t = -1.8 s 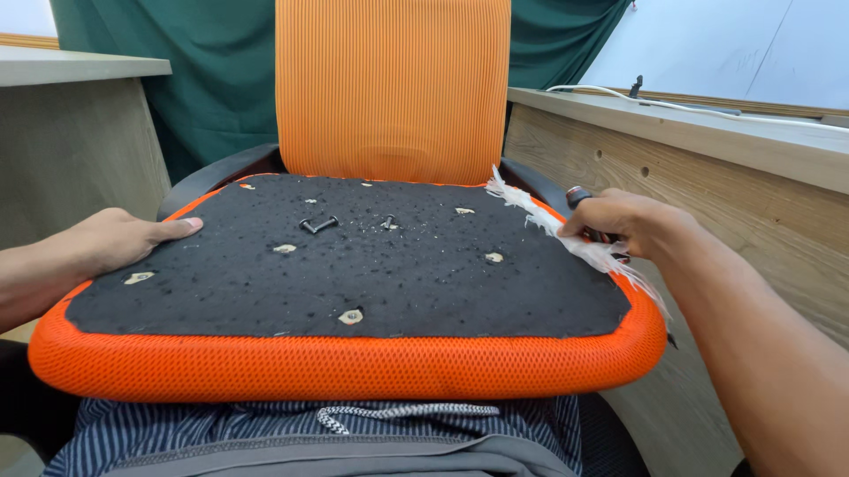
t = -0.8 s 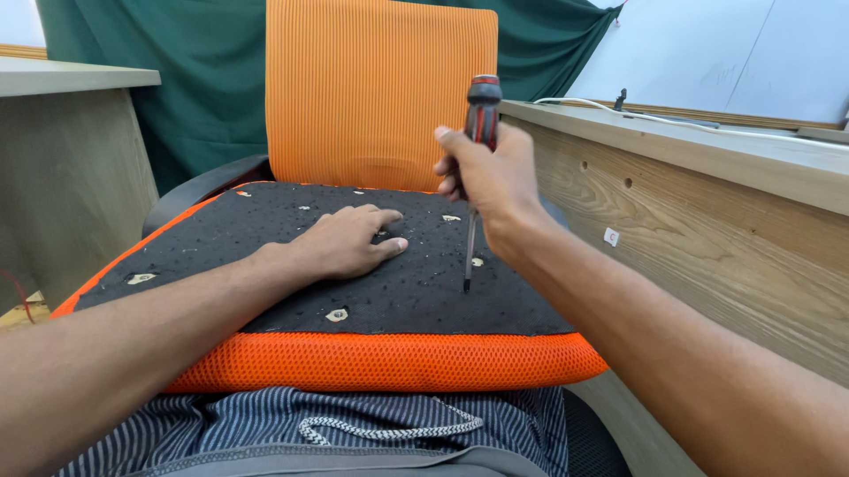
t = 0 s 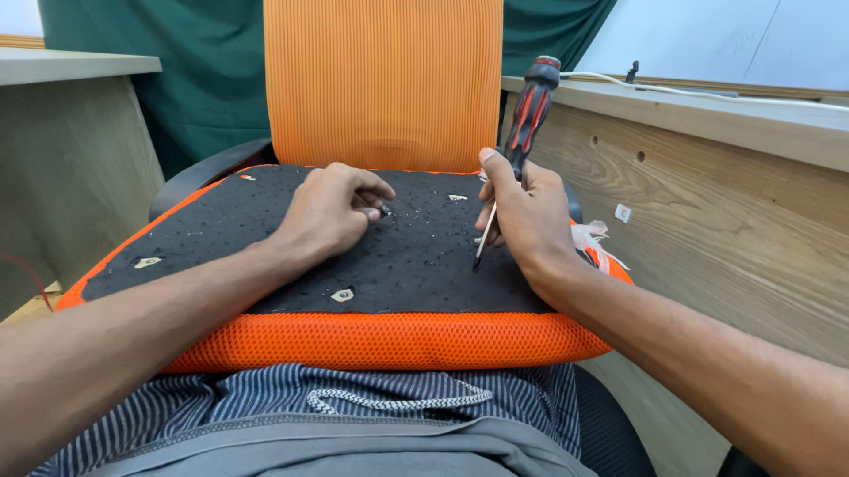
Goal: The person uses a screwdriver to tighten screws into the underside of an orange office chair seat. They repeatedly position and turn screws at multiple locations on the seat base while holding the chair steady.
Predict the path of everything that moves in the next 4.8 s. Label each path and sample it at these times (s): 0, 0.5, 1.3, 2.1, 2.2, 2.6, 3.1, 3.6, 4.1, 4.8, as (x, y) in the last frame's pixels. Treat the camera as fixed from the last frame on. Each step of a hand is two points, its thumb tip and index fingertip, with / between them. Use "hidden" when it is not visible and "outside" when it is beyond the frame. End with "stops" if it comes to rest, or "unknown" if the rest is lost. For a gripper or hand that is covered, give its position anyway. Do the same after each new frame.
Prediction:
red and black screwdriver: (515, 159) (497, 162) (512, 158) (509, 161) (509, 162) (508, 163) (507, 162) (505, 161) (507, 162) (500, 160)
dark metal screw: (383, 209) (362, 260) (353, 275) (350, 280) (352, 279) (359, 280) (367, 281) (355, 278) stops
left hand: (369, 213)/(389, 193) (370, 272)/(373, 259) (359, 281)/(375, 258) (353, 294)/(373, 272) (354, 295)/(370, 270) (363, 297)/(369, 284) (330, 286)/(368, 286) (356, 290)/(378, 263) (352, 294)/(358, 281) (358, 288)/(383, 250)
right hand: (490, 153)/(487, 196) (458, 170)/(471, 197) (478, 181)/(486, 191) (474, 185)/(483, 194) (474, 186)/(483, 192) (473, 187)/(482, 196) (474, 187)/(483, 194) (472, 185)/(482, 194) (475, 186)/(482, 195) (466, 177)/(480, 196)

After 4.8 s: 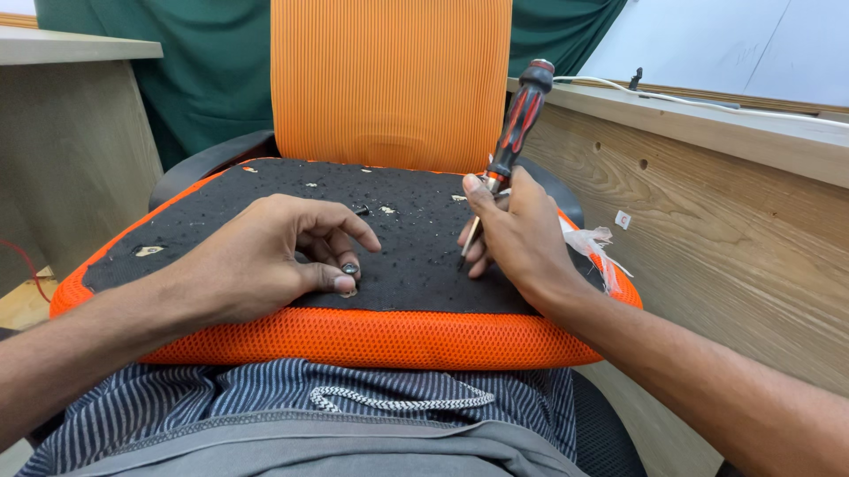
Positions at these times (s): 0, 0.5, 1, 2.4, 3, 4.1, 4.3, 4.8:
red and black screwdriver: (503, 162) (463, 139) (420, 144) (347, 130) (372, 133) (341, 134) (340, 135) (345, 129)
left hand: (356, 283)/(382, 246) (362, 289)/(368, 250) (354, 289)/(369, 259) (366, 285)/(356, 277) (361, 284)/(365, 267) (346, 244)/(357, 231) (346, 242)/(360, 231) (351, 234)/(370, 257)
right hand: (468, 177)/(481, 196) (416, 148)/(415, 183) (365, 174)/(374, 193) (317, 183)/(345, 168) (341, 203)/(353, 204) (325, 209)/(347, 212) (332, 194)/(321, 188) (353, 133)/(333, 124)

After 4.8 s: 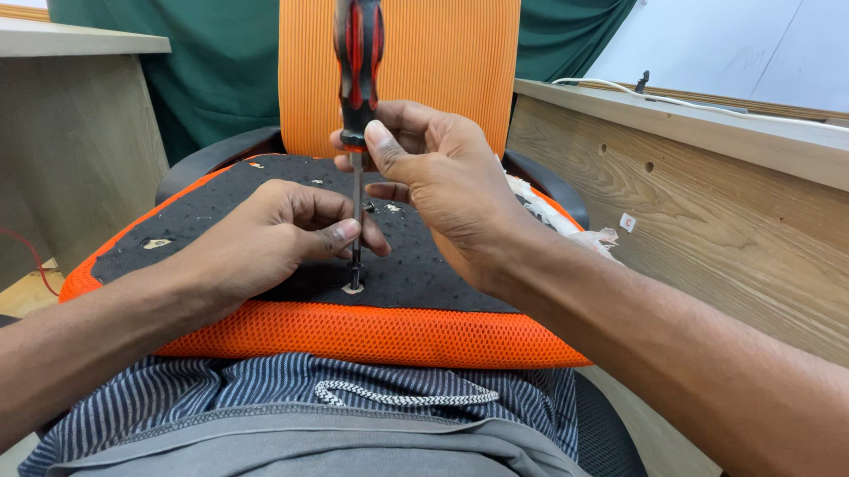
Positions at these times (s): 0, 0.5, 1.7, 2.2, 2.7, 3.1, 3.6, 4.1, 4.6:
red and black screwdriver: (357, 123) (369, 122) (383, 128) (394, 132) (395, 131) (402, 132) (409, 136) (412, 139) (416, 141)
left hand: (359, 228)/(378, 252) (360, 214)/(375, 222) (327, 156)/(371, 218) (301, 140)/(365, 215) (303, 140)/(364, 217) (343, 186)/(372, 218) (354, 220)/(374, 218) (352, 225)/(367, 231) (365, 292)/(351, 285)
right hand: (365, 126)/(345, 118) (371, 109)/(352, 104) (383, 115)/(370, 109) (380, 114)/(380, 99) (390, 126)/(382, 120) (381, 125)/(384, 108) (394, 135)/(415, 135) (415, 121)/(426, 131) (400, 128)/(415, 131)

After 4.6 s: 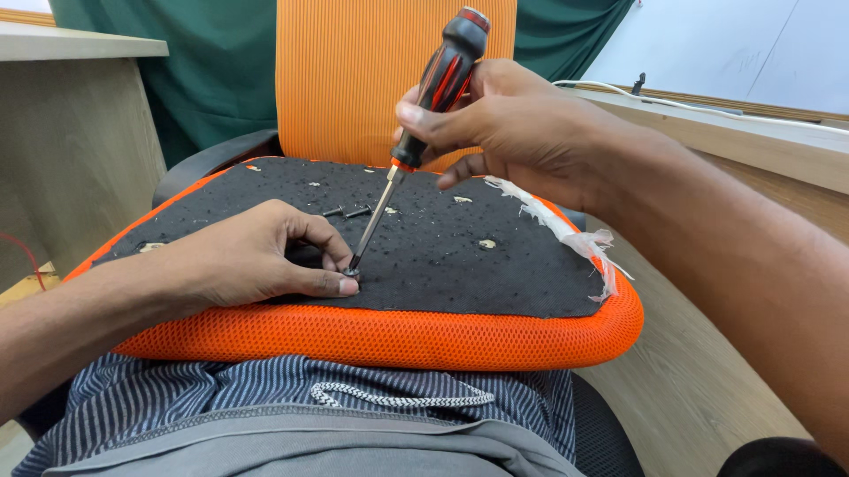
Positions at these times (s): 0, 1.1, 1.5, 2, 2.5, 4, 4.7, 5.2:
right hand: (397, 129)/(412, 132) (386, 154)/(393, 137) (393, 152)/(394, 141) (409, 157)/(425, 160) (400, 141)/(405, 152) (414, 144)/(435, 146) (402, 134)/(408, 120) (418, 136)/(438, 144)

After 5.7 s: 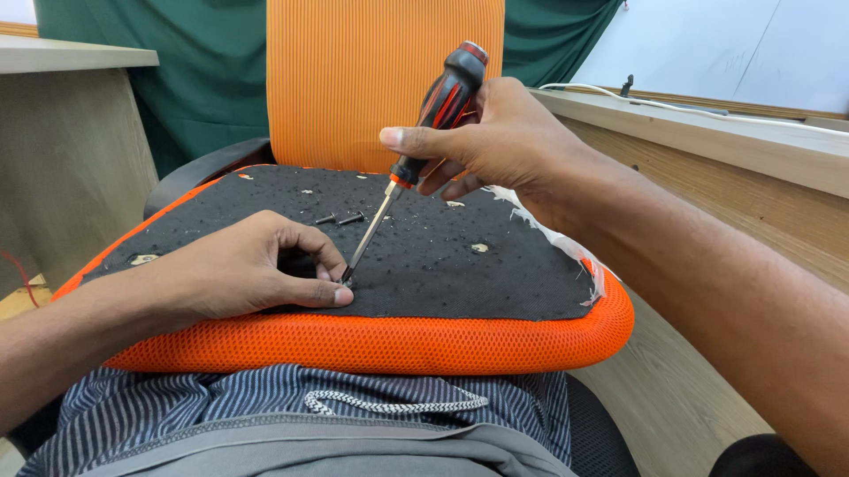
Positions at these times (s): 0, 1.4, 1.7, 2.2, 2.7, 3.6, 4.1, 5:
orange chair seat with black underside: (345, 257) (345, 257) (345, 257) (342, 261) (364, 281) (342, 296) stops
red and black screwdriver: (411, 162) (437, 129) (407, 180) (534, 175) (589, 194) (321, 125) (296, 98) (281, 119)
dark metal screw: (344, 285) (362, 360) stops
left hand: (355, 300)/(337, 299) (386, 228)/(392, 231) (308, 161)/(305, 160) (224, 199)/(155, 188) (200, 204)/(172, 239) (349, 254)/(363, 240) (348, 255)/(368, 242) (350, 255)/(356, 257)
right hand: (402, 148)/(427, 155) (439, 70)/(464, 80) (430, 205)/(435, 189) (520, 182)/(534, 205) (578, 181)/(584, 201) (300, 136)/(322, 146) (278, 120)/(300, 103) (269, 151)/(294, 143)

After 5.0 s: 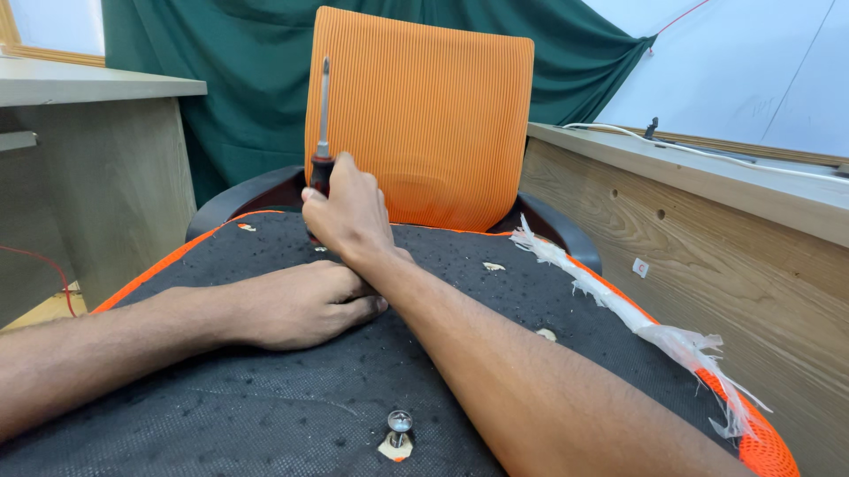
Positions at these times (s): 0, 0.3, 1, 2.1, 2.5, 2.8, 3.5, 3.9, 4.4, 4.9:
orange chair seat with black underside: (374, 344) (374, 344) (374, 344) (374, 344) (374, 344) (374, 344) (374, 344) (374, 344) (379, 318) (373, 315)
red and black screwdriver: (322, 162) (332, 149) (328, 165) (329, 157) (324, 162) (337, 158) (433, 167) (446, 121) (637, 255) (684, 304)
left hand: (387, 304)/(390, 304) (383, 307)/(378, 308) (385, 306)/(391, 304) (379, 305)/(395, 301) (386, 306)/(403, 303) (380, 307)/(394, 301) (384, 309)/(399, 285) (382, 302)/(394, 270) (244, 241)/(196, 257) (213, 238)/(165, 275)
right hand: (309, 192)/(333, 184) (315, 181)/(336, 180) (311, 195)/(336, 184) (312, 186)/(336, 179) (310, 190)/(333, 182) (321, 182)/(345, 177) (444, 111)/(457, 135) (417, 64)/(431, 96) (584, 256)/(622, 262) (620, 304)/(665, 324)

